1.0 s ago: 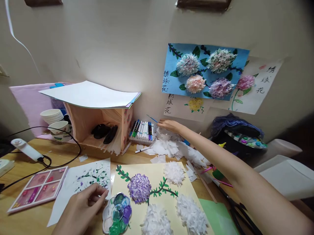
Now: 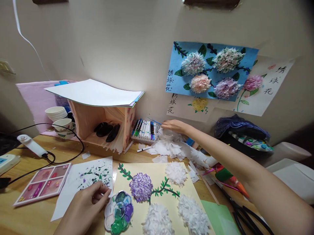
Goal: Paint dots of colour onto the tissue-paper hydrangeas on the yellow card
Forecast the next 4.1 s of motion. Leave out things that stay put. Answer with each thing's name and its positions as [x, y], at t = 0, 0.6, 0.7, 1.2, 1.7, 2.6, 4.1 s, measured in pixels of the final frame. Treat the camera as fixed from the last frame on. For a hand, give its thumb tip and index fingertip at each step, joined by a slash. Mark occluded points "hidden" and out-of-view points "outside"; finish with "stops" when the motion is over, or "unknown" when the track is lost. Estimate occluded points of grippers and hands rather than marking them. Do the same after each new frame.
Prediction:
thin blue paintbrush: [161, 125] [171, 128] [176, 133] [163, 210] [153, 222] [218, 198] [224, 221]
flower-shaped paint palette: [119, 213] [119, 212] [118, 213] [120, 215] [120, 208] [110, 205] [99, 189]
left hand: [113, 190]/[109, 198] [110, 194]/[107, 203] [110, 196]/[107, 204] [112, 204]/[108, 210] [112, 199]/[111, 202] [108, 197]/[99, 199] outside
right hand: [166, 127]/[165, 130] [171, 138]/[176, 137] [175, 143]/[183, 142] [171, 212]/[158, 208] [153, 225]/[148, 228] [229, 201]/[226, 199] [249, 226]/[250, 234]

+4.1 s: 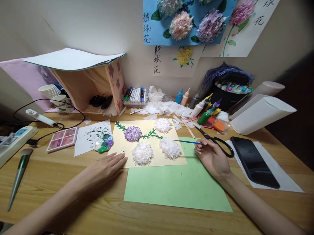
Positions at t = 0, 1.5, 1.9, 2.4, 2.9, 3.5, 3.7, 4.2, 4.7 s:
thin blue paintbrush: [190, 142] [185, 134] [184, 130] [178, 124] [176, 126] [176, 127] [179, 128] [179, 131] [178, 127]
left hand: [119, 169]/[129, 161] [164, 177]/[173, 167] [160, 176]/[164, 166] [151, 165]/[152, 155] [150, 161]/[152, 153] stops
right hand: [206, 140]/[206, 145] [188, 132]/[185, 133] [187, 129]/[184, 129] [181, 122]/[179, 125] [179, 123]/[177, 125] [180, 125]/[177, 126] [180, 128]/[178, 129] [179, 131]/[175, 131] [179, 125]/[174, 128]

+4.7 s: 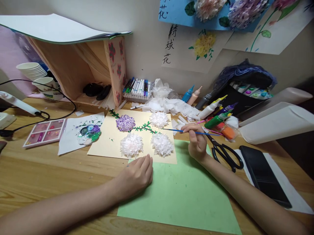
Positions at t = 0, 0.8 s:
thin blue paintbrush: [189, 132] [173, 118]
right hand: [191, 129]/[184, 132] [175, 112]/[170, 120]

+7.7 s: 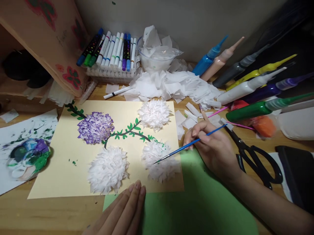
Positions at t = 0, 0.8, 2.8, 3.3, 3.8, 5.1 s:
thin blue paintbrush: [191, 144] [192, 139] hidden hidden hidden [220, 173]
flower-shaped paint palette: [28, 159] [28, 159] [35, 165] [40, 154] [56, 164] [104, 159]
left hand: [138, 218]/[148, 197] [139, 218]/[144, 197] [3, 181]/[12, 179] [5, 176]/[17, 162] [19, 183]/[28, 174] [76, 181]/[83, 159]

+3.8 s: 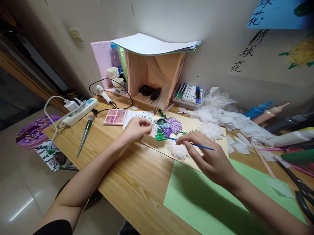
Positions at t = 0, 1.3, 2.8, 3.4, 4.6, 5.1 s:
thin blue paintbrush: [187, 142] [270, 162] [262, 151] [241, 170] [260, 152] [259, 151]
flower-shaped paint palette: [161, 129] [186, 136] [188, 137] [193, 142] [185, 135] [186, 135]
left hand: [152, 129]/[153, 127] [182, 134]/[174, 132] [183, 136]/[177, 133] [189, 140]/[183, 138] [181, 134]/[173, 131] [181, 134]/[174, 131]
right hand: [186, 144]/[179, 145] [285, 162]/[264, 163] [282, 149]/[266, 152] [250, 177]/[233, 170] [278, 150]/[261, 154] [280, 150]/[262, 154]

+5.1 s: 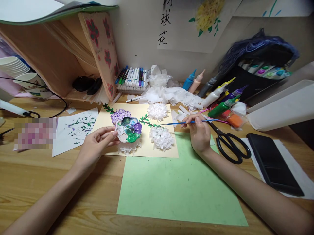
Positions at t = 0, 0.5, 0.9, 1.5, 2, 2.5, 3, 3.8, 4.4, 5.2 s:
thin blue paintbrush: [186, 123] [186, 123] [178, 137] [172, 146] [190, 120] [189, 124] [193, 127] [171, 146] [188, 124] [191, 127]
right hand: [197, 117]/[188, 124] [197, 116]/[188, 123] [191, 136]/[180, 138] [177, 150]/[166, 149] [201, 112]/[193, 119] [201, 117]/[191, 124] [200, 123]/[190, 128] [178, 150]/[166, 147] [200, 121]/[189, 125] [201, 124]/[188, 128]

